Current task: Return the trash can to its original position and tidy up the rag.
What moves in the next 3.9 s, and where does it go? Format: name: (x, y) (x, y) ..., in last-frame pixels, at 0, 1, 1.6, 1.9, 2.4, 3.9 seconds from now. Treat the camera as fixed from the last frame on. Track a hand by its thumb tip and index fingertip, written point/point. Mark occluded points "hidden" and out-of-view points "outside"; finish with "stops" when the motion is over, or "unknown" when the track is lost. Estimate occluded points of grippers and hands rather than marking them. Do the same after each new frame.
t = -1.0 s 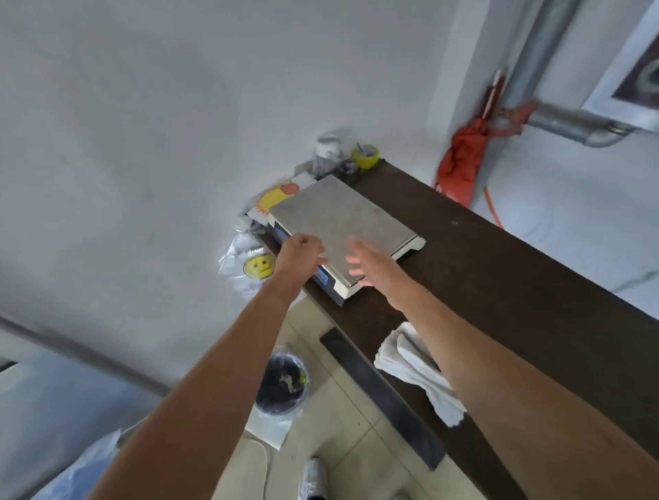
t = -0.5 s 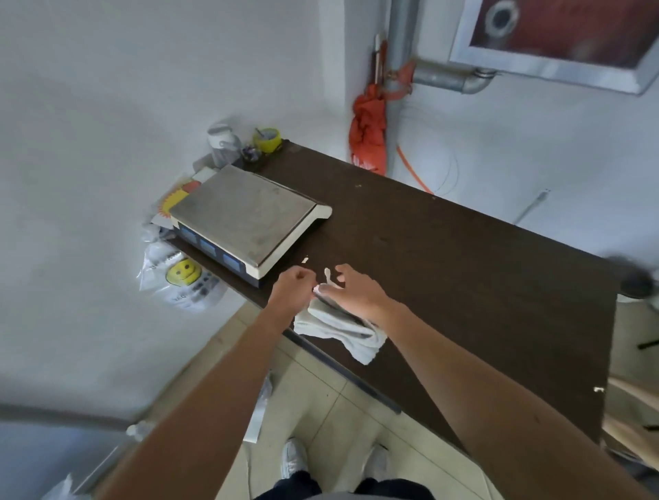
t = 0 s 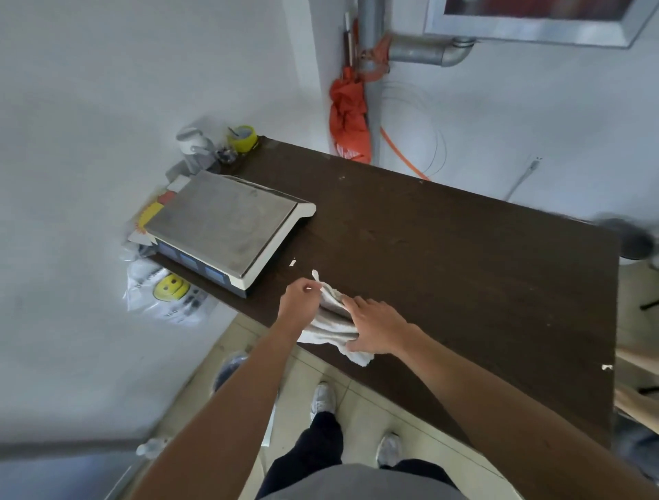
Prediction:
white ribbed rag: (335, 325) (346, 316) (367, 256) (374, 244) (373, 206) (370, 214)
left hand: (317, 288)/(325, 288) (340, 242)/(343, 254) (348, 203)/(340, 229) (359, 217)/(350, 229) (364, 194)/(362, 195) (371, 193)/(368, 181)
right hand: (343, 347)/(342, 297) (360, 298)/(369, 297) (383, 250)/(390, 249) (390, 234)/(393, 232) (387, 197)/(391, 200) (374, 196)/(385, 188)

